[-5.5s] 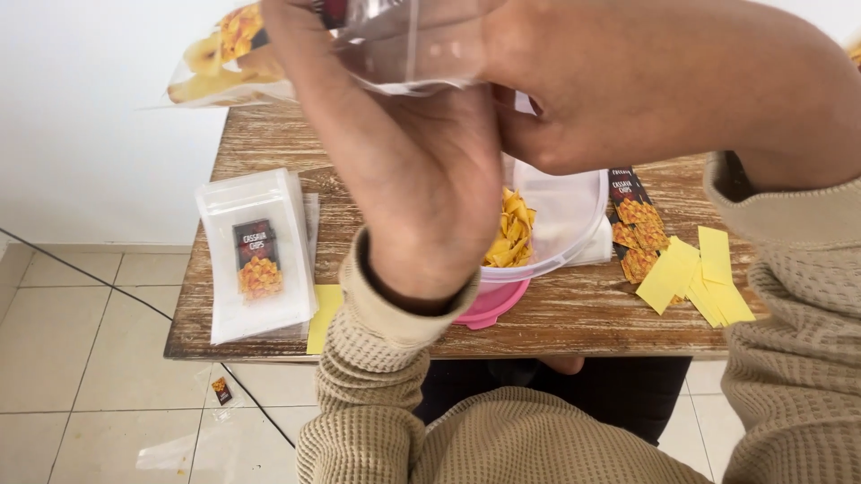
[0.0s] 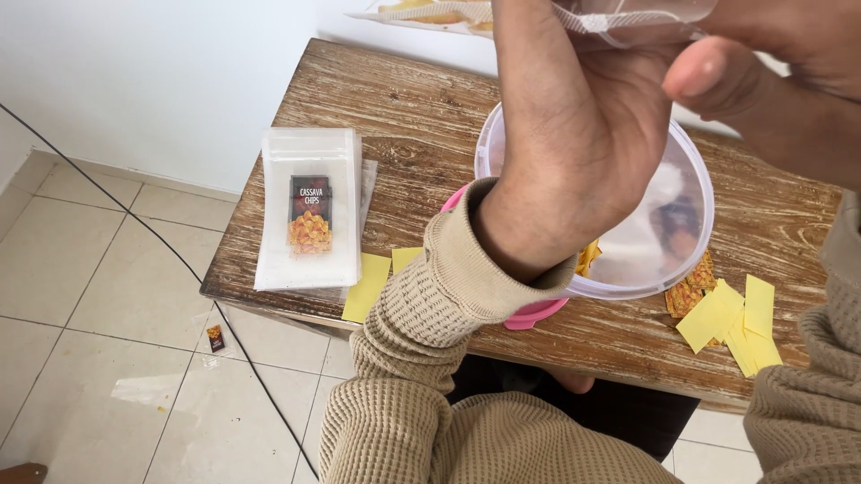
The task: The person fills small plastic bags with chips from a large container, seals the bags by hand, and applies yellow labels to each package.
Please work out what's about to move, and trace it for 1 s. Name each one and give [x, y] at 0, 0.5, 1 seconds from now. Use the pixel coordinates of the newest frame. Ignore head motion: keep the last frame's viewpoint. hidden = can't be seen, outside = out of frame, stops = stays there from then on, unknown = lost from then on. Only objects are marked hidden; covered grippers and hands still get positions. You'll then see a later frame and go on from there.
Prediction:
clear plastic bag of chips: [572, 19] [560, 18] [554, 22]

